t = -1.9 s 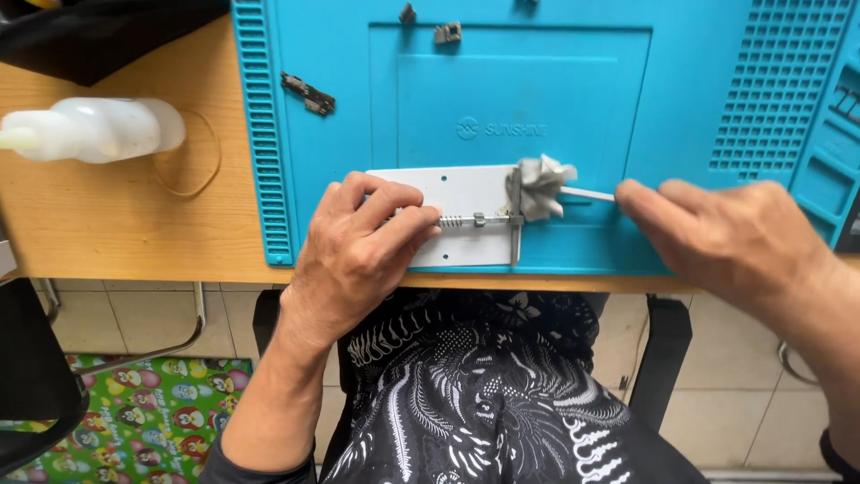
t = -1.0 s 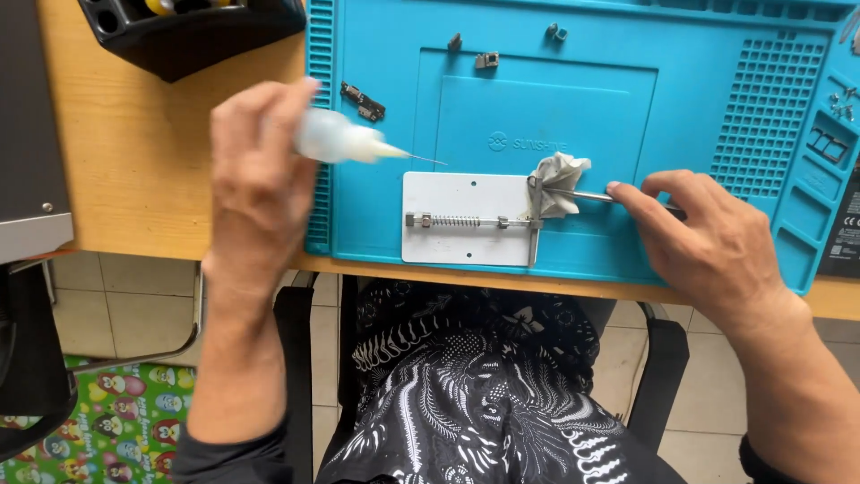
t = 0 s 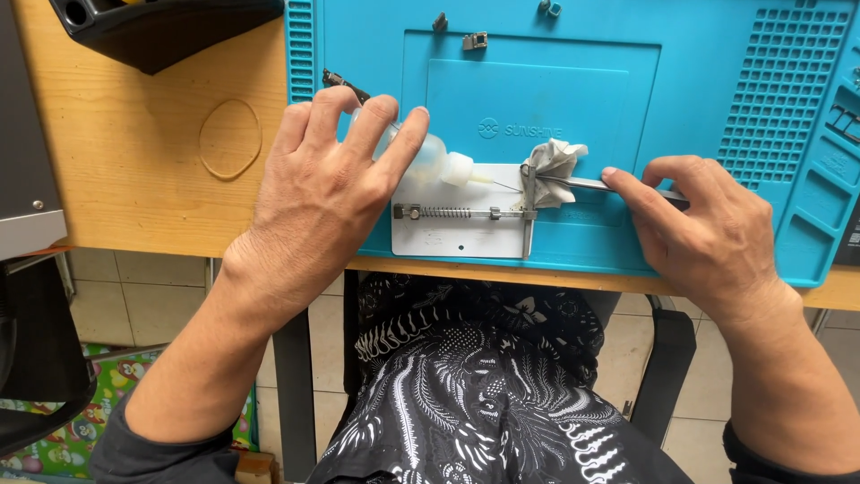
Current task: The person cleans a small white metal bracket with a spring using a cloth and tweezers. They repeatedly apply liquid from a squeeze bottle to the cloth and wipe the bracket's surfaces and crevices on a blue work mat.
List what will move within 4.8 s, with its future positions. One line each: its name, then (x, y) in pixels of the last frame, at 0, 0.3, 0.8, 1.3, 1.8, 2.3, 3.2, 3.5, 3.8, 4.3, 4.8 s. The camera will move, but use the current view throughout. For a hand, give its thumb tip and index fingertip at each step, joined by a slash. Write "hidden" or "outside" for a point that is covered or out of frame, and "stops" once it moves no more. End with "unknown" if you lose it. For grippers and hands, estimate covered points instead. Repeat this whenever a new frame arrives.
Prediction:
translucent squeeze bottle with needle tip: (411, 157) (410, 168) (94, 125) (114, 129) stops
crumpled white cloth: (554, 173) (554, 172) (556, 156) (554, 157) (542, 156) (539, 152) (519, 163) (522, 175) (514, 186) (520, 182) (523, 177)
metal tweezers: (611, 188) (611, 187) (603, 194) (612, 190) (608, 196) (605, 198) (595, 214) (582, 261) (566, 259) (626, 234) (608, 220)
left hand: (362, 127)/(414, 115) (369, 145)/(413, 127) (154, 116)/(71, 103) (162, 220)/(116, 211) (489, 182)/(509, 184) (487, 169)/(509, 178) (500, 194)/(515, 189) (497, 207)/(516, 204) (490, 202)/(507, 195) (457, 208)/(522, 201) (505, 184)/(516, 186)
right hand: (651, 177)/(610, 175) (648, 176)/(607, 174) (637, 194)/(602, 187) (639, 191)/(612, 180) (635, 195)/(604, 183) (635, 195)/(603, 185) (621, 211)/(596, 205) (606, 264)/(578, 247) (591, 258)/(565, 244) (658, 232)/(629, 220) (641, 214)/(610, 206)

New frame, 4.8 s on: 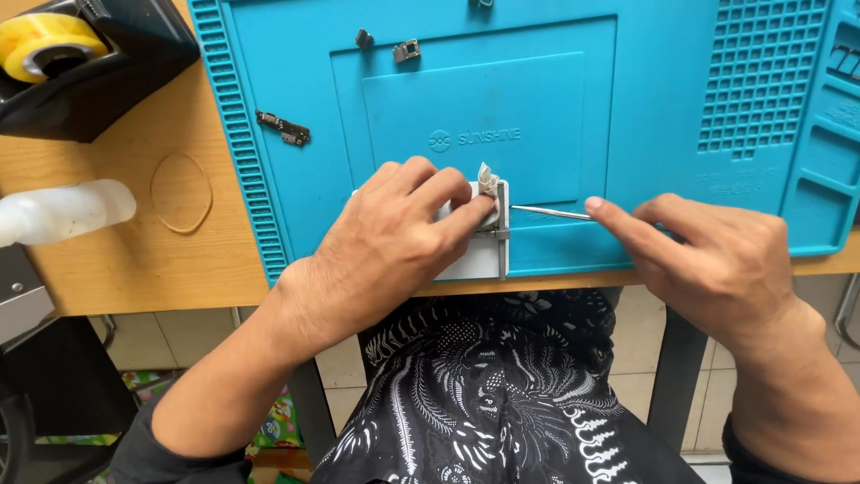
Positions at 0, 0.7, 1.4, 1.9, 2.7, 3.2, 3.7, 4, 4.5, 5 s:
crumpled white cloth: (485, 192) (481, 178) (479, 177) (482, 182) (484, 172) (485, 175) (493, 185) (494, 184) (506, 189) (501, 192)
metal tweezers: (589, 218) (583, 208) (589, 206) (576, 203) (571, 201) (581, 200) (583, 224) (579, 210) (580, 223) (577, 230)
left hand: (467, 202)/(478, 204) (471, 196)/(485, 196) (445, 194)/(484, 193) (455, 227)/(485, 196) (462, 228)/(490, 194) (462, 231)/(489, 194) (463, 232)/(492, 197) (463, 232)/(493, 201) (462, 233)/(489, 183) (458, 228)/(484, 170)
right hand: (624, 206)/(588, 203) (617, 193)/(582, 193) (657, 198)/(594, 201) (606, 193)/(571, 188) (608, 187)/(568, 186) (620, 191)/(584, 189) (661, 200)/(585, 207) (630, 194)/(580, 199) (655, 198)/(586, 208) (636, 218)/(580, 218)

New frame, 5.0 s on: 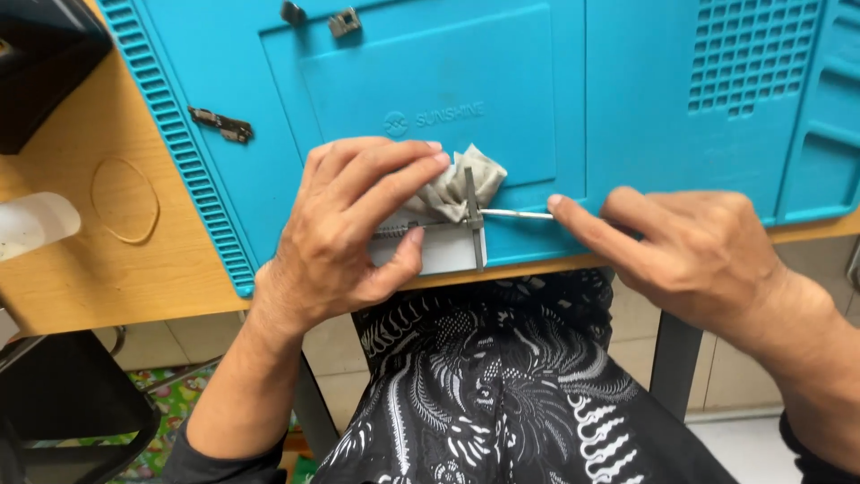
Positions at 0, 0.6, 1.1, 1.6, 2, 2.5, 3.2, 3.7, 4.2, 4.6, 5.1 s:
crumpled white cloth: (464, 184) (454, 140) (475, 165) (477, 180) (450, 198) (448, 205) (450, 208) (450, 191) (453, 194) (449, 191) (449, 187)
metal tweezers: (554, 216) (584, 175) (594, 170) (621, 158) (551, 210) (513, 63) (823, 178) (565, 307) (549, 298) (549, 299) (559, 295)
white metal bracket with spring: (417, 229) (408, 234) (418, 232) (408, 238) (385, 243) (399, 240) (405, 238) (443, 263) (459, 246) stops
left hand: (419, 227)/(441, 162) (437, 220)/(453, 177) (444, 249)/(461, 191) (433, 248)/(453, 223) (414, 225)/(431, 185) (424, 275)/(406, 192) (410, 298)/(367, 195) (463, 273)/(440, 207) (447, 250)/(467, 217) (445, 250)/(466, 211) (457, 249)/(470, 199)
right hand: (617, 200)/(555, 204) (616, 174)/(591, 162) (624, 160)/(601, 152) (635, 168)/(624, 147) (590, 174)/(554, 199) (474, 129)/(483, 145) (806, 277)/(839, 208) (544, 288)/(542, 267) (533, 278)/(529, 270) (530, 272)/(528, 263) (540, 273)/(537, 265)

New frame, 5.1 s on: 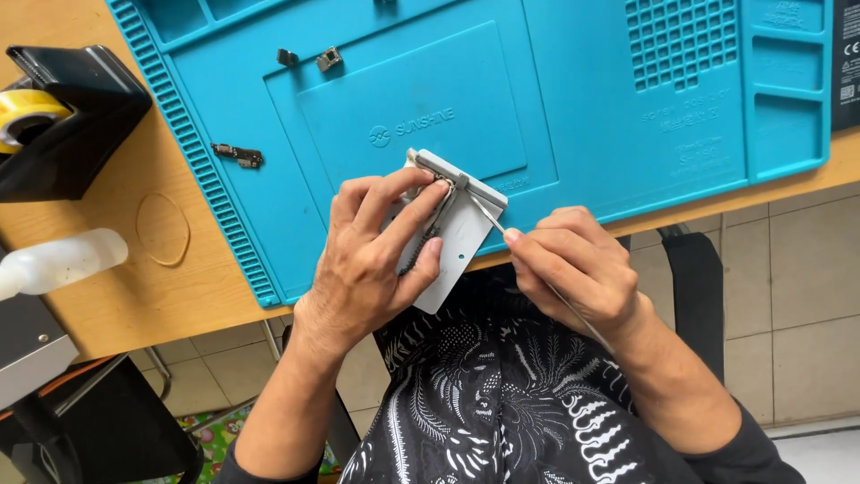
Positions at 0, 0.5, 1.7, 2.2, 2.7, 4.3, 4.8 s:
crumpled white cloth: (427, 181) (426, 180) (434, 182) (436, 192) (438, 186) (446, 201) (450, 193)
metal tweezers: (535, 263) (529, 265) (539, 269) (542, 278) (529, 282) (501, 284) (502, 295)
white metal bracket with spring: (441, 231) (442, 230) (447, 235) (447, 240) (442, 236) (402, 268) (410, 271)
left hand: (438, 233)/(442, 186) (425, 221)/(438, 193) (428, 201)/(446, 194) (431, 201)/(448, 195) (431, 201)/(444, 194) (428, 220)/(451, 222) (419, 213)/(421, 225)
right hand: (516, 246)/(510, 238) (513, 247)/(504, 233) (517, 247)/(513, 237) (518, 247)/(513, 238) (510, 257)/(503, 246) (489, 265)/(486, 244) (485, 274)/(482, 256)

